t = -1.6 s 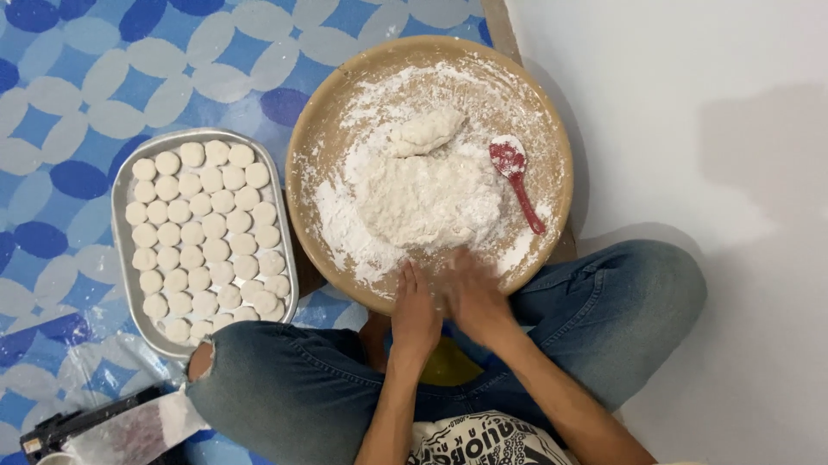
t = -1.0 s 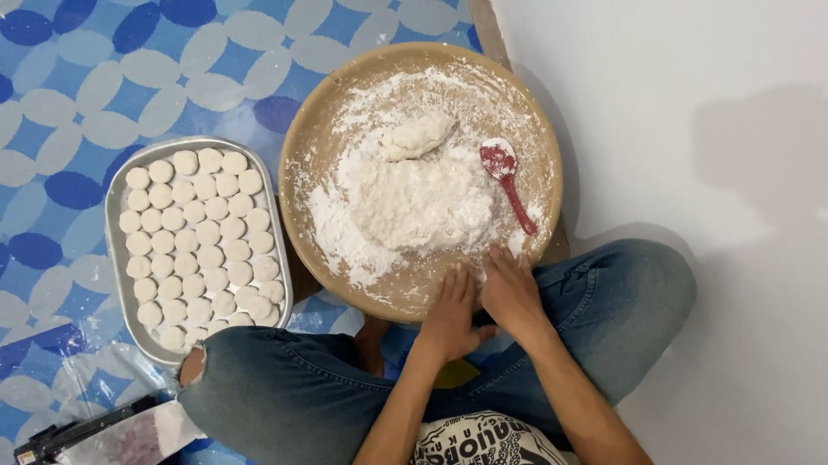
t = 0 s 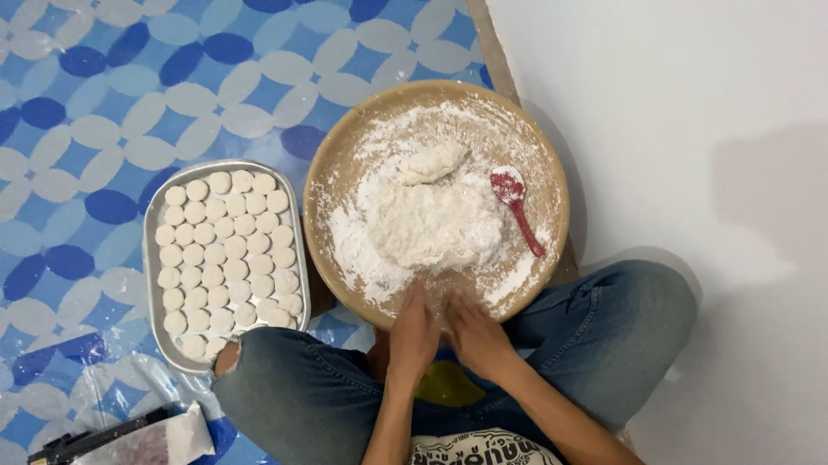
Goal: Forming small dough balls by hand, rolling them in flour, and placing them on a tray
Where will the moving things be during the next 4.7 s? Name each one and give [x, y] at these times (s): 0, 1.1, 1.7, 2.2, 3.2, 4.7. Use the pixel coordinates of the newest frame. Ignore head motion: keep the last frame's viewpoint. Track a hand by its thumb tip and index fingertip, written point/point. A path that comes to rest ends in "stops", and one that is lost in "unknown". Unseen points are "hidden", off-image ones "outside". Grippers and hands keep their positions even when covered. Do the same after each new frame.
small white dough piece: hidden [451, 267] [443, 234] [448, 233] [446, 248] [446, 240]
left hand: [429, 318]/[422, 281] [459, 284]/[445, 241] [450, 244]/[438, 214] [455, 248]/[421, 197] [445, 252]/[424, 215] [441, 250]/[428, 229]
right hand: [446, 326]/[445, 303] [455, 301]/[450, 262] [462, 273]/[446, 219] [453, 240]/[443, 212] [454, 246]/[451, 226] [458, 244]/[466, 220]

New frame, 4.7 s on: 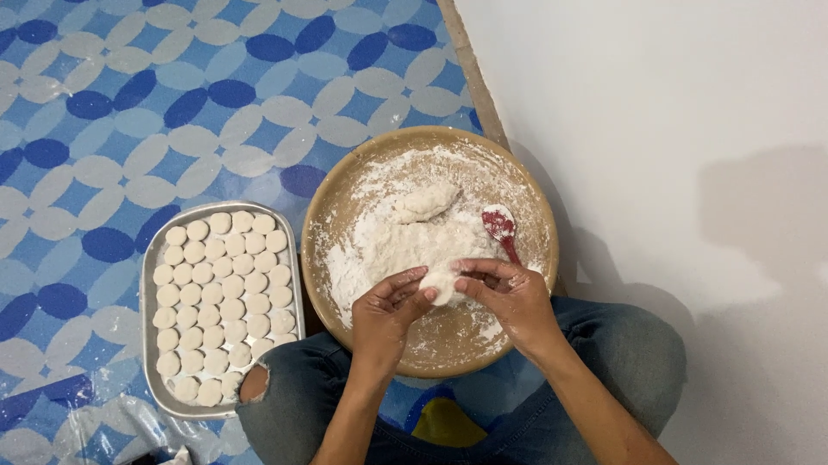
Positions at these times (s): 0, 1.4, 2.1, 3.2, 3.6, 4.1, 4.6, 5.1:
left hand: [437, 294]/[424, 272] [443, 290]/[436, 280] [435, 285]/[425, 270] [439, 288]/[435, 272] [459, 305]/[448, 280] [445, 287]/[436, 281] [442, 285]/[434, 272] [444, 293]/[433, 276]
right hand: [453, 288]/[460, 265] [453, 292]/[459, 262] [445, 303]/[450, 266] [451, 286]/[447, 261] [451, 281]/[448, 258] [456, 282]/[465, 248] [451, 294]/[454, 266] [458, 288]/[461, 265]

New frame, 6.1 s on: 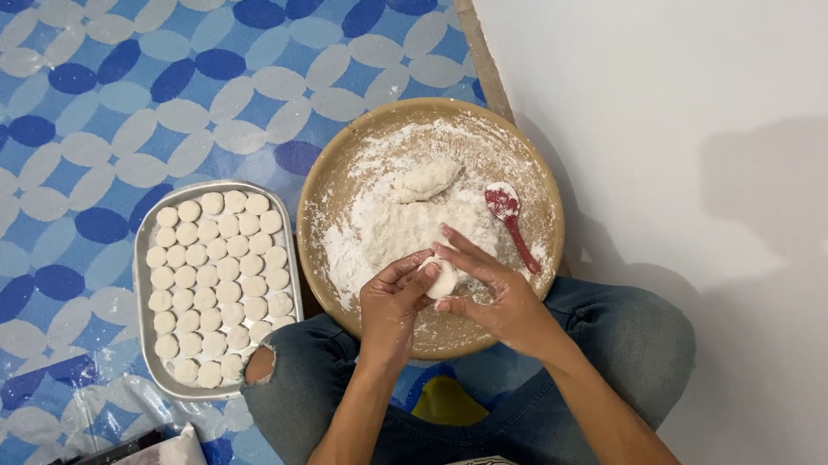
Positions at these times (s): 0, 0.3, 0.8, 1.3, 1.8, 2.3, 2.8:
small white dough piece: [439, 278] [441, 278] [450, 288] [442, 299] [441, 287] [438, 289] [433, 285]
left hand: [437, 266]/[431, 255] [449, 279]/[431, 248] [461, 294]/[445, 248] [462, 312]/[446, 254] [450, 293]/[440, 252] [449, 306]/[434, 253] [435, 310]/[409, 249]
right hand: [435, 310]/[430, 251] [437, 315]/[433, 251] [436, 322]/[427, 261] [452, 329]/[435, 282] [448, 324]/[441, 262] [447, 332]/[433, 266] [451, 290]/[444, 260]

